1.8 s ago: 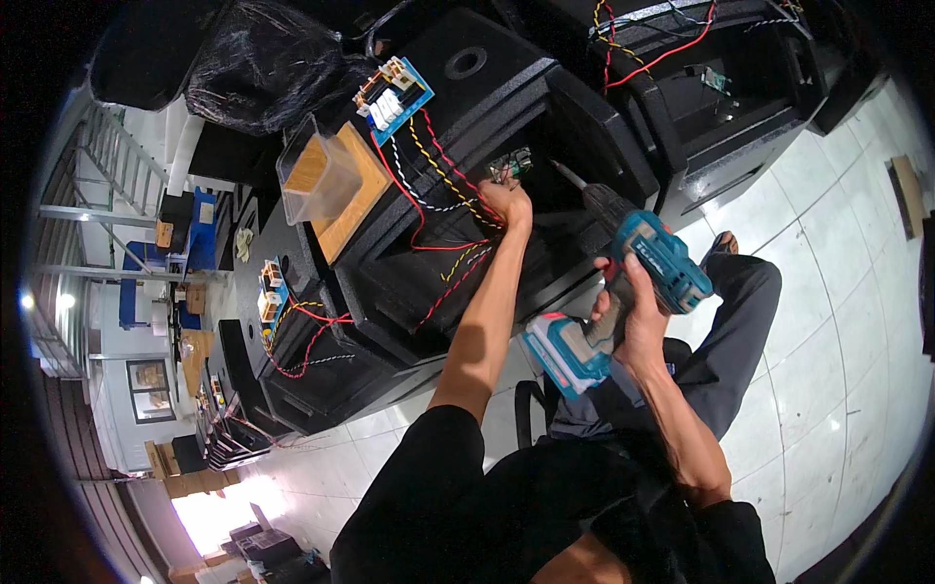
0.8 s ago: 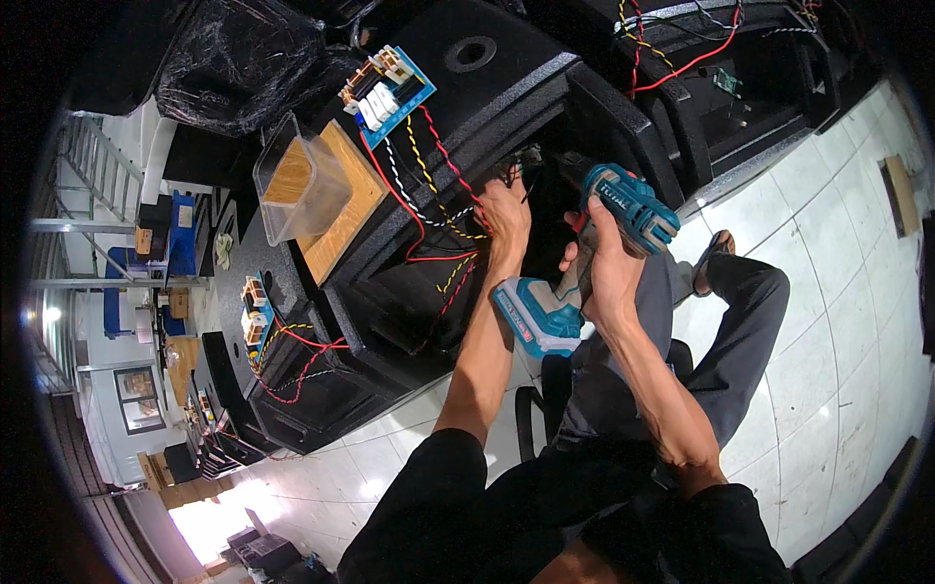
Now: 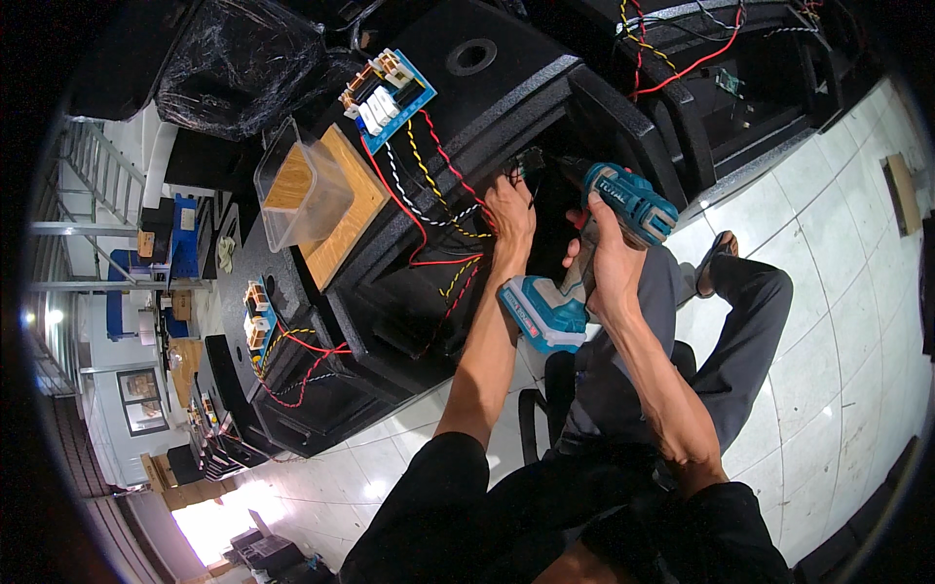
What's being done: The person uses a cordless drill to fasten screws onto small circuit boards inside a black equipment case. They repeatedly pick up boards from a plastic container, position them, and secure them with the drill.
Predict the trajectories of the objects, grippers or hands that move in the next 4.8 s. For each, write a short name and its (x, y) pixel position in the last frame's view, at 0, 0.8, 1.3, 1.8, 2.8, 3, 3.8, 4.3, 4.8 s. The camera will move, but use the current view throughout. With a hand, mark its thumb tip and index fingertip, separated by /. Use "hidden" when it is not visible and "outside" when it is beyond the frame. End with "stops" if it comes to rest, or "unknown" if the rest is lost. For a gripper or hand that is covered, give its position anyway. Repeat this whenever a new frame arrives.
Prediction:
teal cordless drill: (611, 219) (603, 213) (598, 212) (599, 213) (602, 212) (602, 210) stops
left hand: (520, 172)/(509, 179) (522, 180)/(510, 186) (540, 177)/(520, 187) (537, 178)/(515, 185) stops
right hand: (595, 199)/(595, 199) (581, 195)/(581, 204) (581, 195)/(581, 201) (580, 194)/(580, 202) (580, 192)/(580, 202) (580, 193)/(580, 201) (578, 191)/(578, 200) stops

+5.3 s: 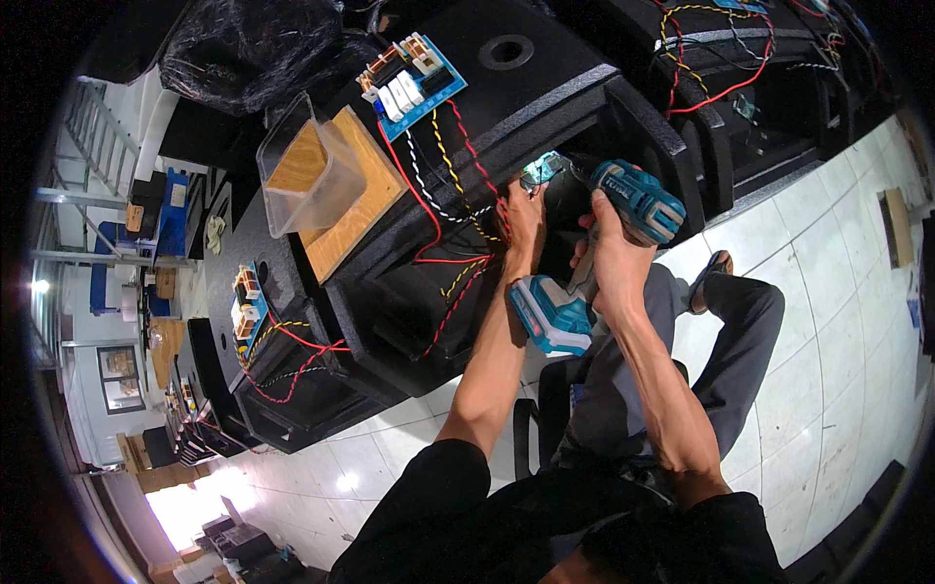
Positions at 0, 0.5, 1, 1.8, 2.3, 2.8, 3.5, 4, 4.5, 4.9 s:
teal cordless drill: (619, 216) (610, 219) (710, 321) (727, 414) (717, 405) (712, 402) (696, 410) (694, 416) (691, 414) (707, 396)
small screw: hidden hidden hidden hidden hidden hidden (521, 298) (527, 307) (526, 321) (609, 260)
left hand: (539, 189)/(522, 169) (529, 191)/(510, 180) (576, 240)/(552, 207) (322, 168)/(330, 165) (323, 169)/(339, 166) (324, 169)/(329, 167) (483, 295)/(500, 290) (503, 303)/(522, 302) (514, 313)/(523, 309) (564, 205)/(568, 196)
right hand: (598, 196)/(598, 200) (590, 199)/(589, 204) (695, 315)/(682, 316) (718, 416)/(709, 398) (702, 411)/(699, 388) (697, 409)/(688, 392) (679, 436)/(654, 409) (685, 437)/(654, 410) (687, 433)/(655, 406) (705, 406)/(673, 390)

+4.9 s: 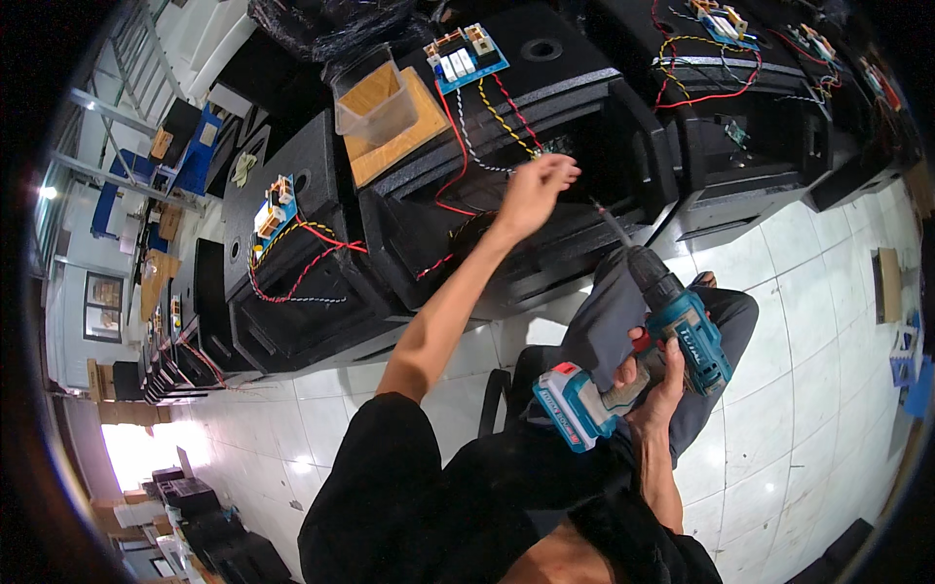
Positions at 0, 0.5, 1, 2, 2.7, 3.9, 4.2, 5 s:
teal cordless drill: (675, 336) (621, 271) (583, 232) (574, 225) (572, 217) (575, 215) (571, 216) (566, 212)
small screw: (596, 204) (553, 176) hidden hidden hidden hidden hidden hidden
left hand: (567, 167)/(571, 166) (508, 185)/(505, 177) (521, 156)/(506, 148) (526, 158)/(510, 151) (533, 154)/(518, 133) (532, 159)/(519, 155) (535, 159)/(523, 157) (532, 151)/(515, 136)
right hand: (673, 341)/(644, 331) (611, 259)/(591, 264) (568, 216)/(565, 221) (562, 209)/(556, 220) (553, 199)/(552, 210) (556, 197)/(548, 212) (552, 197)/(548, 209) (548, 194)/(542, 206)

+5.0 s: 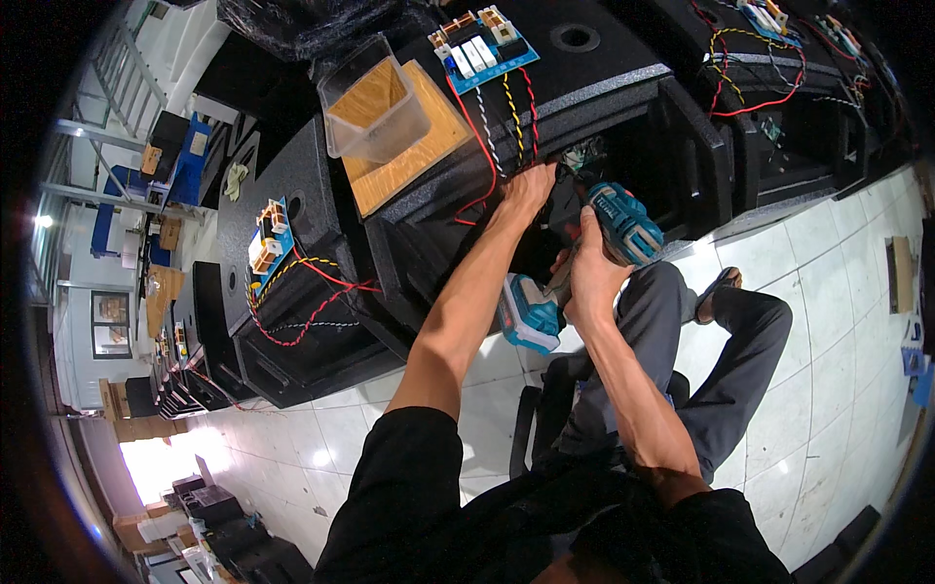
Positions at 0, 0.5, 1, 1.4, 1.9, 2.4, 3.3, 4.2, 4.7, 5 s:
teal cordless drill: (609, 234) (611, 229) (609, 229) (608, 229) (601, 239) (603, 236) (700, 335) (786, 389) (774, 397) (779, 402)
left hand: (556, 150)/(536, 132) (553, 155)/(535, 143) (554, 155)/(535, 135) (554, 153)/(536, 129) (557, 163)/(543, 170) (557, 160)/(541, 162) (570, 176)/(549, 162) (591, 207)/(574, 158) (326, 108)/(300, 117) (335, 117)/(339, 118)
right hand: (588, 213)/(581, 226) (589, 210)/(588, 219) (588, 209)/(587, 220) (586, 208)/(583, 217) (581, 217)/(574, 223) (580, 213)/(571, 225) (684, 338)/(672, 337) (794, 386)/(774, 379) (777, 391)/(764, 388) (784, 396)/(772, 394)

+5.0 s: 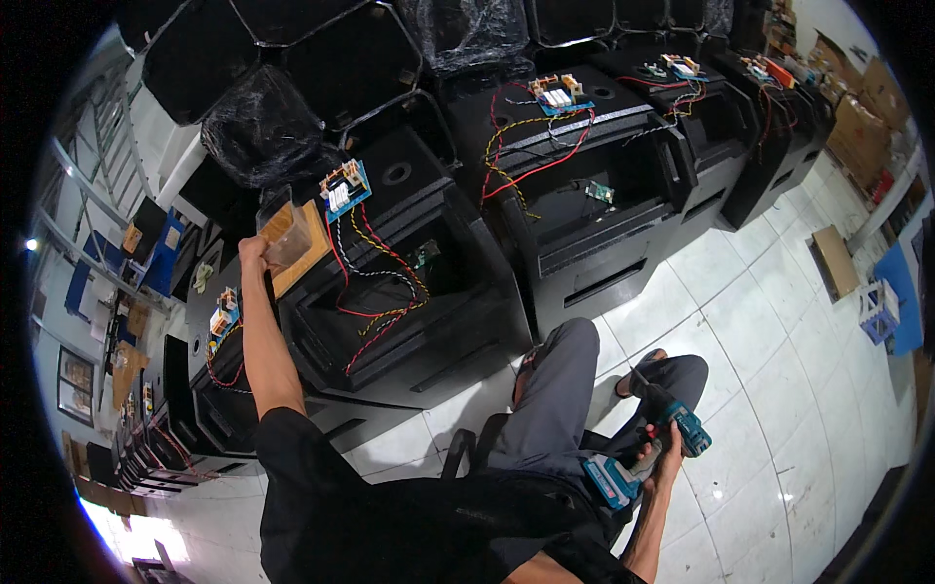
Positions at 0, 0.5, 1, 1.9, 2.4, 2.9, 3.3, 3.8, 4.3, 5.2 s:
teal cordless drill: (675, 431) (677, 423) (677, 442) (729, 377) (721, 351) (751, 336) (767, 298) (754, 294) (769, 300) (753, 318)
clear plastic container with wooden base: (289, 241) (275, 193) (454, 108) (482, 118) hidden hidden hidden (481, 109) stops
black office chair: (482, 444) (482, 444) (482, 444) (482, 444) (482, 444) (568, 434) (590, 418) (599, 305) stops
left hand: (266, 238)/(269, 239) (240, 190)/(246, 195) (419, 94)/(416, 98) (456, 106)/(455, 115) (456, 137)/(444, 135) (542, 456)/(523, 462) (580, 434)/(576, 446) (553, 301)/(547, 302) (449, 118)/(438, 121) (455, 125)/(453, 128)
right hand: (677, 423)/(665, 426) (679, 419)/(664, 423) (681, 437)/(662, 439) (731, 371)/(715, 375) (725, 347)/(707, 350) (756, 331)/(738, 337) (770, 297)/(758, 303) (760, 290)/(742, 300) (771, 298)/(755, 308) (759, 316)/(743, 318)

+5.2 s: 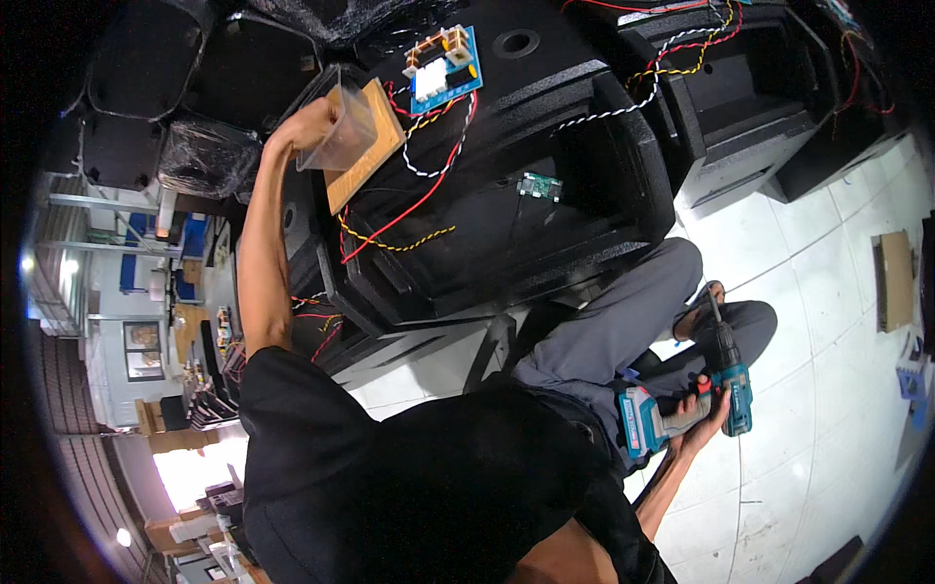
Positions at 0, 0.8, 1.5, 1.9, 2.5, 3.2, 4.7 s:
teal cordless drill: (726, 390) (718, 418) (657, 391) (657, 388) (656, 388) (680, 385) (688, 393)
small green circuit board: (539, 187) (539, 187) (539, 187) (539, 187) (539, 187) (551, 187) (558, 187)
small screw: hidden hidden (548, 258) (550, 257) (548, 252) (603, 234) (617, 238)
left hand: (344, 137)/(347, 136) (333, 109)/(336, 110) (531, 242)/(538, 240) (530, 246)/(547, 249) (532, 248)/(549, 249) (556, 198)/(559, 166) (544, 193)/(558, 176)
right hand: (732, 393)/(715, 381) (718, 426)/(705, 395) (641, 417)/(618, 386) (639, 414)/(618, 384) (636, 411)/(622, 378) (692, 402)/(647, 369) (690, 412)/(666, 370)

